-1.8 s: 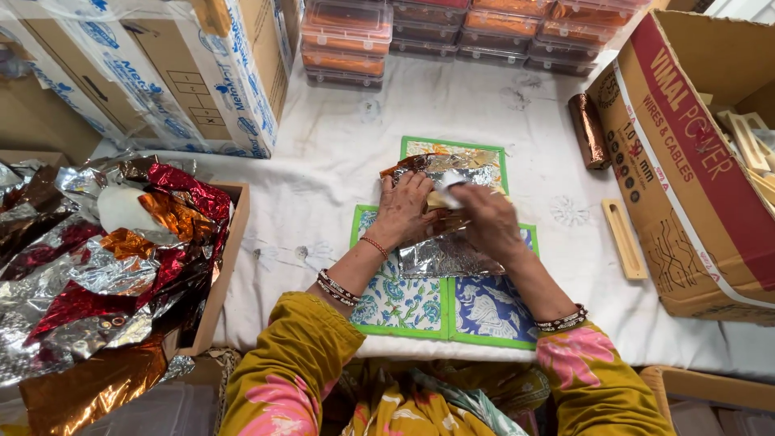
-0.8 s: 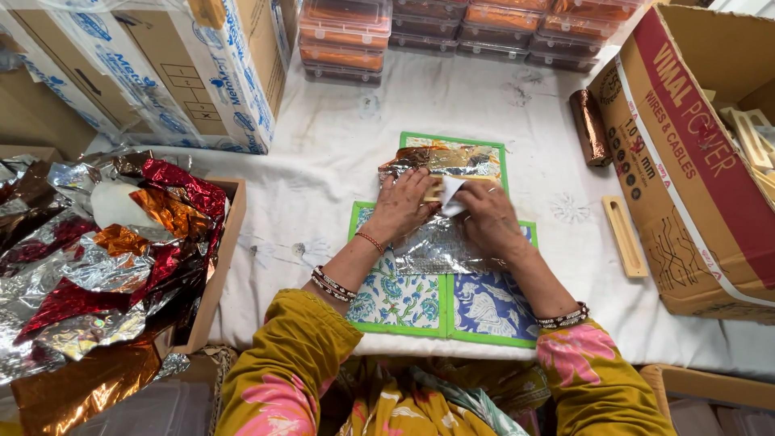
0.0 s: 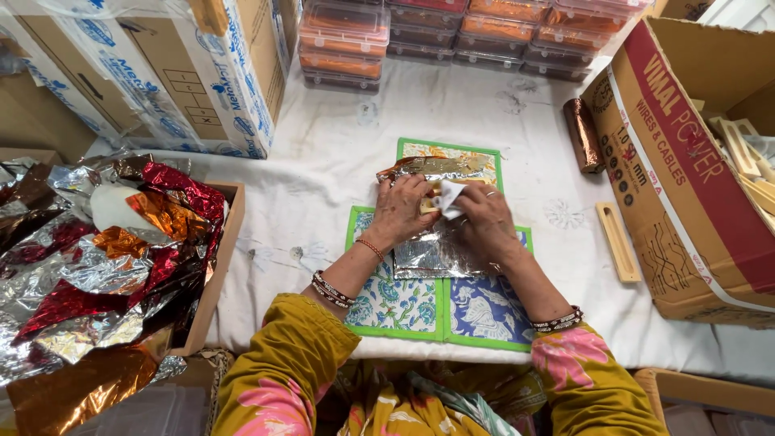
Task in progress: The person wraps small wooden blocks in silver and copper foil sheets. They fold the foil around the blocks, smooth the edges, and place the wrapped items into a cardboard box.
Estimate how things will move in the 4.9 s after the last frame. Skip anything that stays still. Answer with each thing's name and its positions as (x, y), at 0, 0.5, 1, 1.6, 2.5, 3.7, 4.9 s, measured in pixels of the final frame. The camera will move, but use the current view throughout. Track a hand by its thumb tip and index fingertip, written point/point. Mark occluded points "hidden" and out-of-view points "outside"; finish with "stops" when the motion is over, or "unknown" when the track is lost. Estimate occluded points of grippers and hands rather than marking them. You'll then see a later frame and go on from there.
stack of slotted wooden blocks: (434, 196) (451, 188) (453, 186) (448, 189) (454, 187) (461, 200) (460, 205)
white wiping cloth: (451, 197) (485, 171) (507, 179) (477, 182) (496, 179) (528, 162) (488, 178)
left hand: (436, 218)/(430, 191) (435, 200)/(426, 194) (438, 203)/(424, 193) (436, 203)/(429, 197) (437, 210)/(425, 196) (442, 206)/(433, 192) (439, 202)/(431, 203)
right hand: (460, 214)/(454, 200) (496, 192)/(489, 179) (510, 190)/(506, 184) (478, 199)/(482, 183) (510, 194)/(503, 183) (524, 184)/(526, 166) (493, 195)/(489, 181)

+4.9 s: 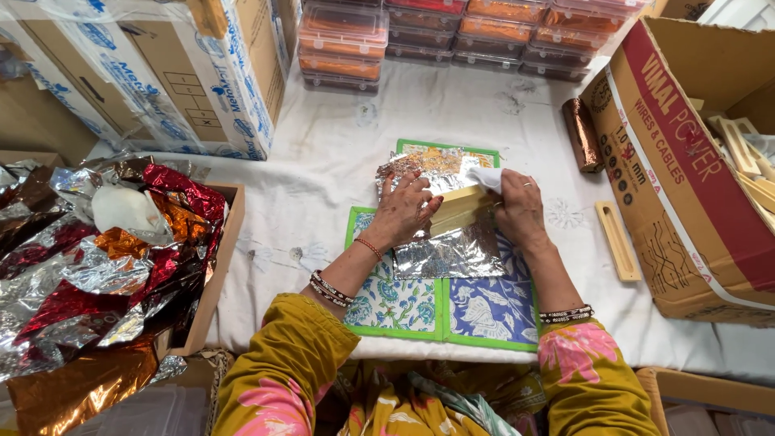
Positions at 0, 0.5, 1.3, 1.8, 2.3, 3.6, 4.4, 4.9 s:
white wiping cloth: (488, 178) (492, 179) (445, 197) (517, 172) (492, 179) (503, 173) (541, 184) (555, 199)
left hand: (439, 202)/(431, 203) (442, 202)/(439, 193) (453, 228)/(444, 202) (449, 211)/(436, 207) (446, 203)/(436, 208) (451, 237)/(448, 190) (447, 229)/(446, 187) (443, 224)/(447, 185)
right hand: (493, 195)/(490, 181) (498, 195)/(499, 181) (456, 213)/(464, 201) (511, 180)/(520, 180) (489, 190)/(498, 191) (500, 182)/(510, 182) (539, 192)/(555, 180) (493, 190)/(497, 171)

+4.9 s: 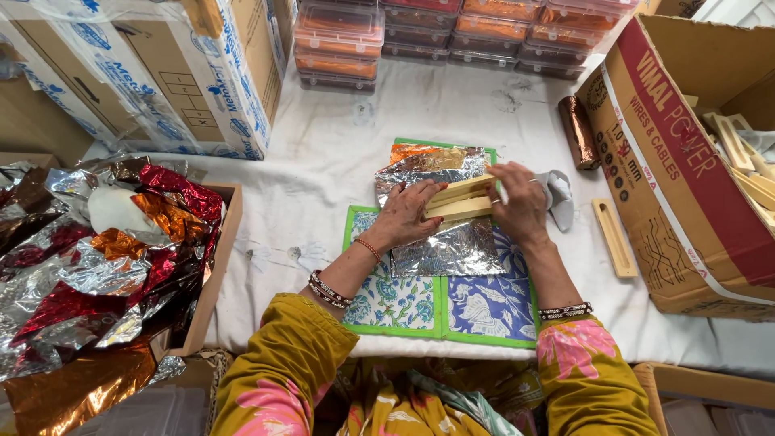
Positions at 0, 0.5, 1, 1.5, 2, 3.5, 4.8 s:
left hand: (441, 223)/(444, 183) (435, 222)/(444, 185) (436, 217)/(437, 183) (431, 214)/(429, 178) (431, 216)/(426, 197) (416, 191)/(420, 176) (417, 193)/(417, 188)
right hand: (490, 189)/(494, 169) (460, 220)/(465, 182) (465, 222)/(463, 185) (462, 217)/(463, 189) (462, 211)/(468, 193) (477, 206)/(469, 188) (460, 221)/(461, 193)

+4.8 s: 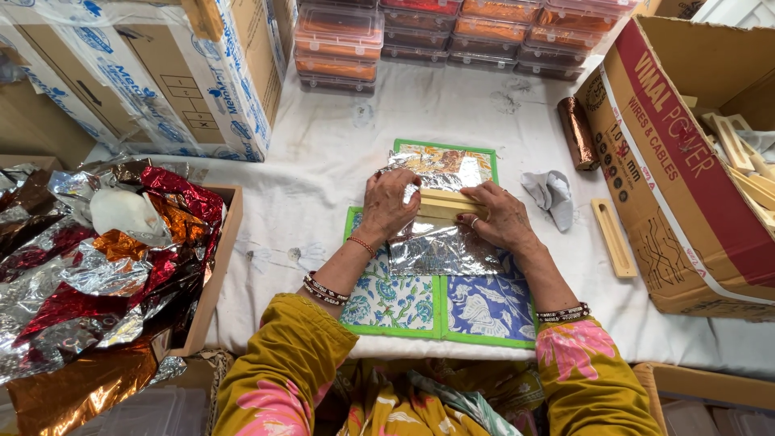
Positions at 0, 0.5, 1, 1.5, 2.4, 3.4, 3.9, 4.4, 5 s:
stack of slotted wooden blocks: (446, 203) (471, 185) (467, 182) (469, 187) (447, 218) (459, 220) (459, 221) (460, 216) hidden
silver and copper foil sheet: (442, 222) (442, 211) (442, 209) (443, 210) (443, 190) (441, 183) (439, 185) (447, 196) (441, 209)
left hand: (418, 192)/(418, 188) (421, 211)/(413, 198) (411, 186)/(413, 166) (424, 207)/(420, 204) (434, 199)/(429, 195) (445, 250)/(434, 243) (441, 243)/(438, 241) (441, 228)/(441, 219) (434, 207)/(433, 204)
right hand: (461, 221)/(462, 192) (478, 203)/(490, 182) (476, 200)/(486, 179) (475, 204)/(487, 183) (452, 235)/(448, 210) (466, 208)/(460, 196) (468, 204)/(463, 197) (452, 231)/(456, 207) (457, 212)/(456, 203)

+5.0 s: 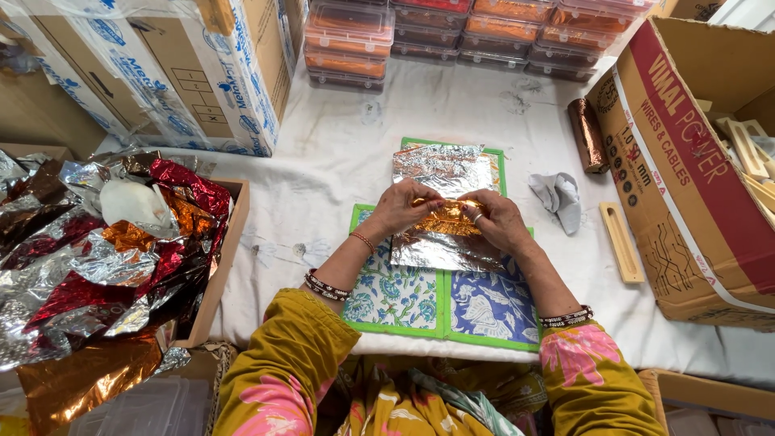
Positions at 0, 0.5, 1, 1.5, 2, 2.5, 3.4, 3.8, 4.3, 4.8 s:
left hand: (439, 206)/(438, 203) (433, 181)/(431, 178) (443, 212)/(442, 196) (430, 212)/(441, 192) (430, 200)/(433, 190) (431, 203)/(426, 192) (425, 205)/(417, 187) (423, 191)/(412, 183) (424, 200)/(420, 181) (418, 193)/(416, 181)
right hand: (462, 211)/(461, 203) (476, 192)/(476, 198) (480, 191)/(478, 189) (477, 204)/(477, 191) (476, 203)/(470, 195) (479, 195)/(478, 197) (478, 209)/(478, 195) (481, 196)/(480, 194) (483, 188)/(483, 190) (479, 198)/(481, 191)

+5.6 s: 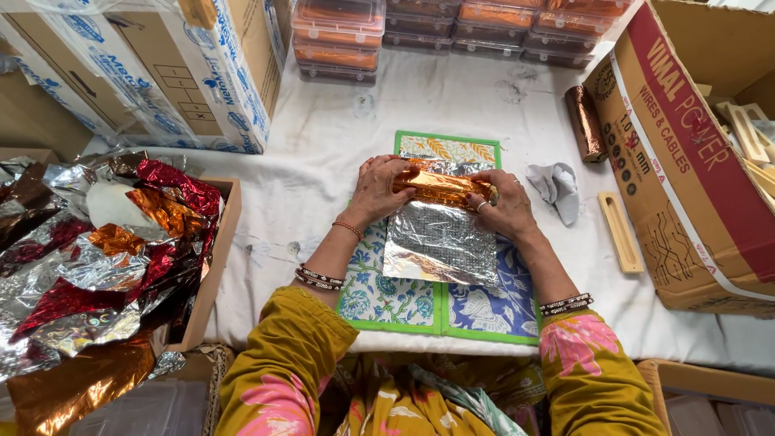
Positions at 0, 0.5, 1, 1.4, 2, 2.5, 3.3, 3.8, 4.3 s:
left hand: (415, 193)/(414, 173) (414, 180)/(410, 179) (419, 187)/(416, 175) (414, 187)/(414, 179) (417, 192)/(416, 172) (424, 185)/(418, 162) (427, 191)/(429, 172) (418, 182)/(424, 173) (413, 171)/(415, 168)
right hand: (472, 195)/(476, 180) (474, 184)/(475, 186) (477, 183)/(478, 177) (471, 193)/(476, 183) (473, 186)/(478, 175) (480, 182)/(478, 178) (492, 177)/(485, 186) (493, 172)/(478, 172) (473, 204)/(472, 175)

